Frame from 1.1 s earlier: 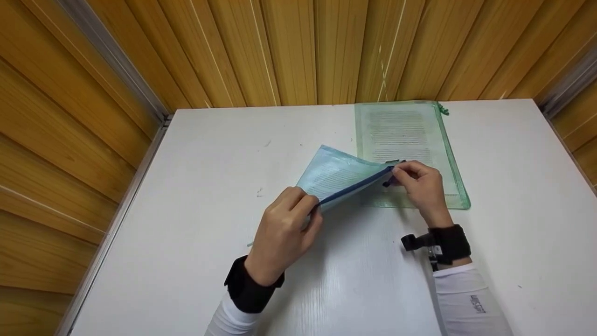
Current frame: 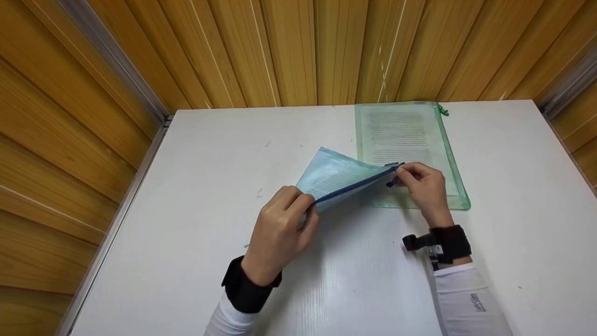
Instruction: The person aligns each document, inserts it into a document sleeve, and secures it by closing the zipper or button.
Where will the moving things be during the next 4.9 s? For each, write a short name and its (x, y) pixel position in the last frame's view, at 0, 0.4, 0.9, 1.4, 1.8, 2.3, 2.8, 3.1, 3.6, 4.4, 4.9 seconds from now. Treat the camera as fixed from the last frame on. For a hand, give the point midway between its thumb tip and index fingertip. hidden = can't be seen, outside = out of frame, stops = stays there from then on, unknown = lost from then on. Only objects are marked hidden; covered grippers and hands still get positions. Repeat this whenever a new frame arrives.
blue zippered document sleeve with papers: (334, 180) (333, 180) (333, 178) (333, 178) (333, 178) (334, 178) (334, 179) (334, 178) (331, 177) (330, 183) (327, 196)
left hand: (316, 211) (316, 210) (314, 208) (312, 206) (312, 207) (311, 207) (311, 206) (309, 204) (308, 203) (334, 217) (366, 235)
right hand: (401, 172) (403, 172) (407, 170) (409, 171) (411, 170) (413, 170) (417, 169) (419, 169) (411, 170) (365, 186) (365, 190)

